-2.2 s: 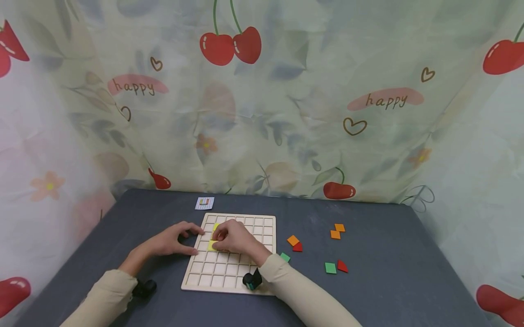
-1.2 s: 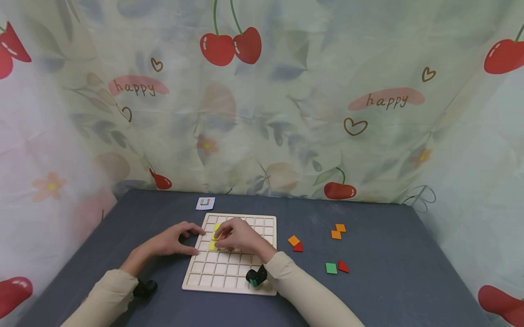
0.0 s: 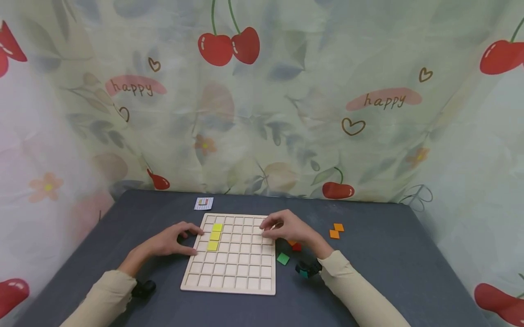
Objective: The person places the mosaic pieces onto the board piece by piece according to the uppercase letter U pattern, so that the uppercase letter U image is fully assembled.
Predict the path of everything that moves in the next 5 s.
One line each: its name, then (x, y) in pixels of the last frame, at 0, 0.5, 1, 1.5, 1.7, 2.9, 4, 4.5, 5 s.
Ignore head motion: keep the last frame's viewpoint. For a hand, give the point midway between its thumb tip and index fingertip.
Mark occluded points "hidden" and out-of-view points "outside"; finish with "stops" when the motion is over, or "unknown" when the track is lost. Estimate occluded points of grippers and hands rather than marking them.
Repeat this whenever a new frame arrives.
red quarter-circle tile: (297, 247) (297, 247) (297, 247) (297, 247) (297, 247) (295, 248) (297, 249) (291, 249) (282, 246)
right hand: (263, 229) (282, 236) (298, 240) (300, 241) (299, 241) (298, 244) (298, 243) (292, 242) (283, 240)

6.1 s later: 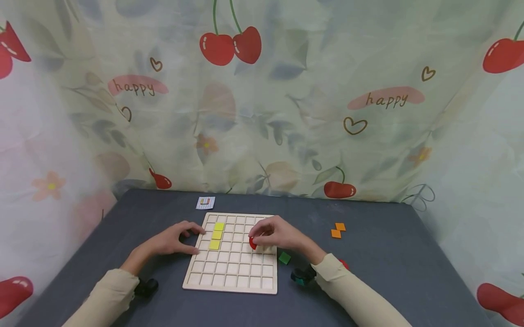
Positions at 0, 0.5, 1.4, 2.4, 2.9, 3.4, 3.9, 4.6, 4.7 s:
red quarter-circle tile: (252, 243) (238, 246) (221, 249) (214, 254) stops
right hand: (252, 237) (238, 240) (221, 241) (212, 246) stops

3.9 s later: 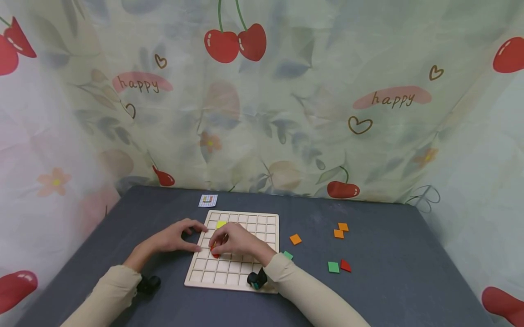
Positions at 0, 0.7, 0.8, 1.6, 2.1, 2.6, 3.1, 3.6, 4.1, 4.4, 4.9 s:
right hand: (213, 246) (213, 245) (214, 244) (237, 233) (257, 232) (279, 236) (289, 245) (287, 247) (285, 250) stops

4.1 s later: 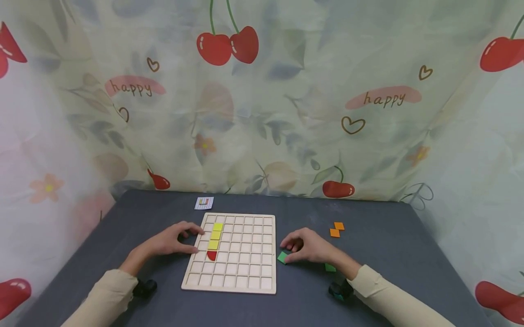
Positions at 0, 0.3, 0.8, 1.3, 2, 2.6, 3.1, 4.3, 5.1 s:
green square tile: (282, 257) (282, 257) (282, 257) (283, 258) (284, 260) (284, 255) (277, 250) (248, 247) (235, 250)
right hand: (282, 250) (282, 252) (281, 253) (282, 254) (285, 255) (284, 248) (276, 244) (249, 240) (236, 243)

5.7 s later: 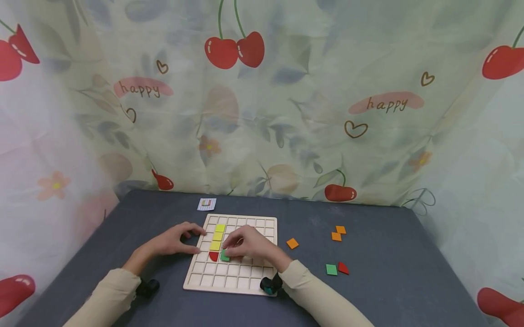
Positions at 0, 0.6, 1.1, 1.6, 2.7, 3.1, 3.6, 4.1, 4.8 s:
right hand: (225, 248) (223, 250) (223, 251) (224, 250) (253, 244) (269, 243) (288, 244) (307, 246) (324, 256)

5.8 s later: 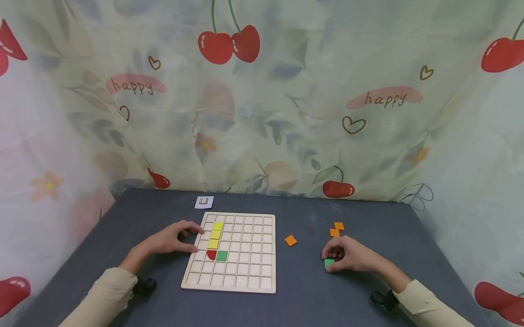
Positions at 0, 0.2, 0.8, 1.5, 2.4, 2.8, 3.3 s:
green square tile: (329, 263) (329, 263) (328, 259) (320, 254) (306, 245) (297, 244) (282, 243)
right hand: (323, 260) (323, 260) (321, 257) (316, 251) (303, 239) (295, 239) (282, 237)

